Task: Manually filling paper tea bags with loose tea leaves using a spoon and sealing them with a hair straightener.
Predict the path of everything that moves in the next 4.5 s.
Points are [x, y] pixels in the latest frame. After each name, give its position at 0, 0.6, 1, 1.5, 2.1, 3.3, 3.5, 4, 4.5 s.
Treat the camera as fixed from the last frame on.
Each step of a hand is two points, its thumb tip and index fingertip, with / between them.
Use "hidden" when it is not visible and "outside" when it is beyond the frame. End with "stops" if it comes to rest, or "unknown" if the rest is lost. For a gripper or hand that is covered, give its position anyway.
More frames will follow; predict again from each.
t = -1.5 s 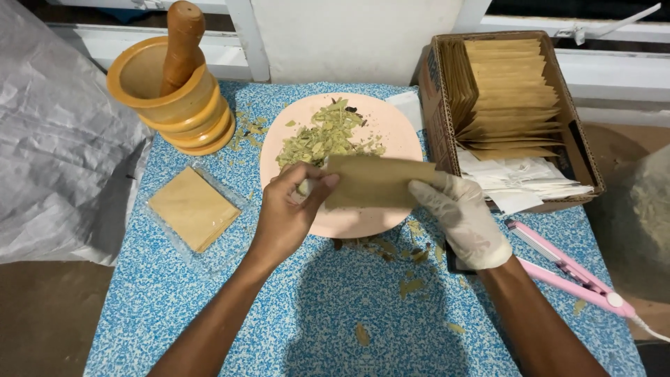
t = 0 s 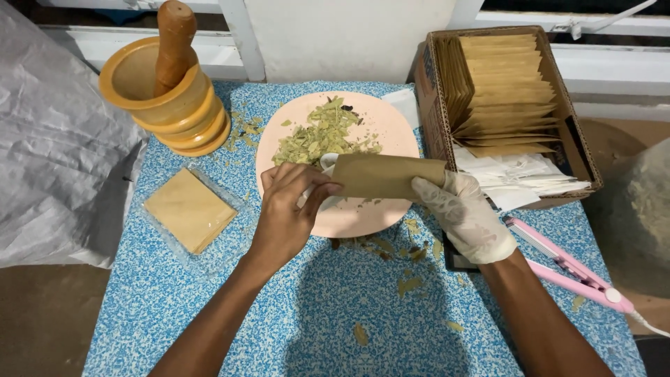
brown kraft paper pouch: [385, 177] [373, 189] [375, 189] [373, 191] [372, 193] [351, 231] [349, 226] [337, 223] [335, 224]
white filled tea bag: [306, 196] [331, 165] [331, 164] [331, 164] [329, 164] [344, 162] [369, 176] [383, 192] [381, 192]
left hand: [333, 186]/[335, 187] [325, 178]/[329, 178] [326, 178]/[331, 177] [324, 176]/[329, 177] [319, 176]/[325, 175] [357, 210]/[340, 171] [381, 258]/[364, 184] [385, 277]/[384, 199] [371, 255]/[380, 200]
right hand: [418, 188]/[408, 182] [406, 188]/[392, 189] [402, 191]/[393, 184] [403, 195]/[393, 186] [404, 199]/[394, 191] [411, 240]/[354, 244] [409, 241]/[354, 237] [413, 237]/[355, 242] [422, 233]/[354, 249]

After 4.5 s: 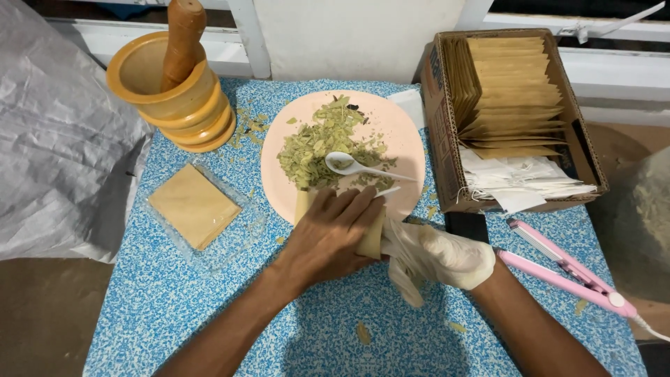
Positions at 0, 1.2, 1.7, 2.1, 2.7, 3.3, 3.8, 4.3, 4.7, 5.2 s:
brown kraft paper pouch: [340, 222] [333, 216] [322, 202] [320, 203] [320, 203] [319, 204] [318, 205] [318, 206] [322, 210] [324, 212]
white filled tea bag: [386, 192] [384, 179] [405, 180] [391, 193] [383, 198] [379, 201] [377, 204] [376, 207] [381, 210] [382, 211]
left hand: [375, 254]/[385, 199] [386, 251]/[374, 196] [383, 223]/[347, 172] [378, 220]/[344, 170] [376, 221]/[343, 169] [376, 226]/[352, 174] [371, 225]/[355, 177] [365, 219]/[357, 179] [364, 234]/[362, 184] [360, 238]/[364, 188]
right hand: [429, 232]/[359, 247] [404, 189]/[407, 169] [389, 192]/[408, 169] [365, 203]/[387, 177] [354, 214]/[376, 185] [397, 201]/[397, 182] [384, 208]/[388, 192] [373, 211]/[379, 190] [359, 213]/[371, 192] [356, 219]/[365, 195]

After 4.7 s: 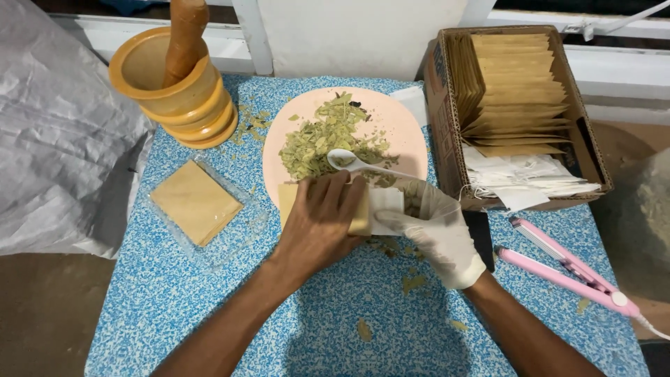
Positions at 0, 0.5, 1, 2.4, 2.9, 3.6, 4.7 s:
brown kraft paper pouch: [323, 208] [325, 210] [321, 209] [335, 224] [338, 225] [340, 226] [336, 221]
left hand: [365, 233]/[364, 183] [361, 237]/[366, 187] [359, 233]/[360, 183] [373, 263]/[372, 200] [382, 277]/[379, 209] [383, 271]/[384, 211] [377, 255]/[372, 195]
right hand: [361, 212]/[372, 191] [357, 218]/[367, 194] [367, 218]/[372, 202] [382, 248]/[358, 236] [377, 237]/[351, 216] [382, 235]/[362, 225] [375, 219]/[373, 213]

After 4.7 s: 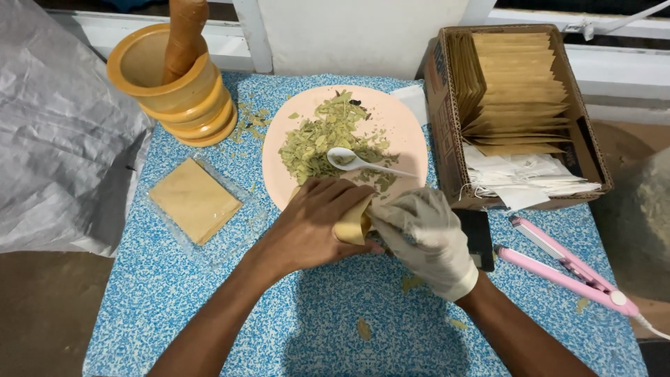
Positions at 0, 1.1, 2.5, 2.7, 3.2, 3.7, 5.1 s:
brown kraft paper pouch: [339, 218] [347, 231] [331, 205] [339, 206] [361, 204] [371, 205] [375, 215]
left hand: [380, 253]/[375, 192] [375, 276]/[386, 215] [381, 242]/[372, 178] [372, 241]/[374, 184] [372, 206]/[363, 173] [359, 185]/[359, 186] [366, 195]/[357, 203]
right hand: [378, 217]/[376, 210] [372, 253]/[372, 236] [351, 231]/[367, 196] [347, 240]/[352, 218] [377, 207]/[378, 200] [374, 198]/[380, 186] [367, 206]/[374, 200]

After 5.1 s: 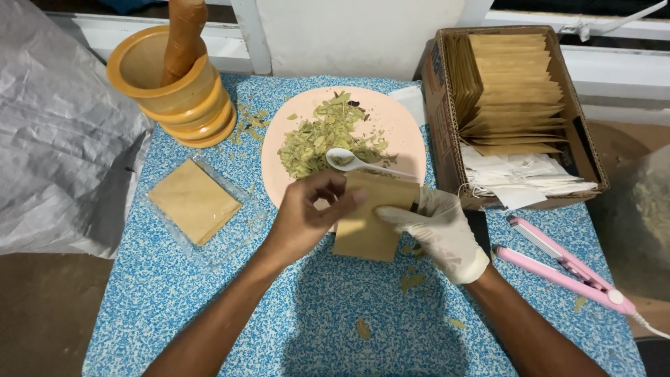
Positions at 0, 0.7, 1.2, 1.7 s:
brown kraft paper pouch: [373, 216] [369, 212] [367, 218] [358, 221]
left hand: [364, 196]/[355, 204] [356, 186]/[353, 197] [355, 190]/[352, 200] [350, 188]/[349, 202]
right hand: [365, 207]/[372, 201] [367, 200]/[373, 195] [378, 191]/[379, 187] [385, 201]/[377, 194]

